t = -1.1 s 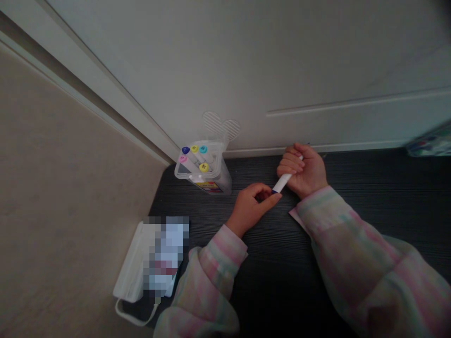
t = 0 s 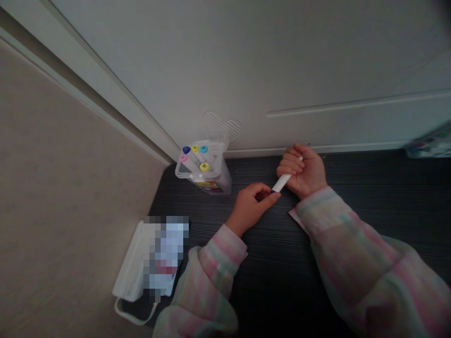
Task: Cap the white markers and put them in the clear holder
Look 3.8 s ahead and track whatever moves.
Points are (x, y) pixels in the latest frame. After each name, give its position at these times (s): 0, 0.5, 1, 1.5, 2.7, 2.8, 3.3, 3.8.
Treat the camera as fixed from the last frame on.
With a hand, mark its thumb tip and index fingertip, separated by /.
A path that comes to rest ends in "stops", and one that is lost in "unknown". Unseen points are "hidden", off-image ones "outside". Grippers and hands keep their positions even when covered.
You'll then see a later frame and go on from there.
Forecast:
left hand: (280, 195)/(273, 200) (280, 195)/(273, 200) (281, 195)/(273, 200) (283, 198)/(273, 201) (285, 202)/(273, 202) stops

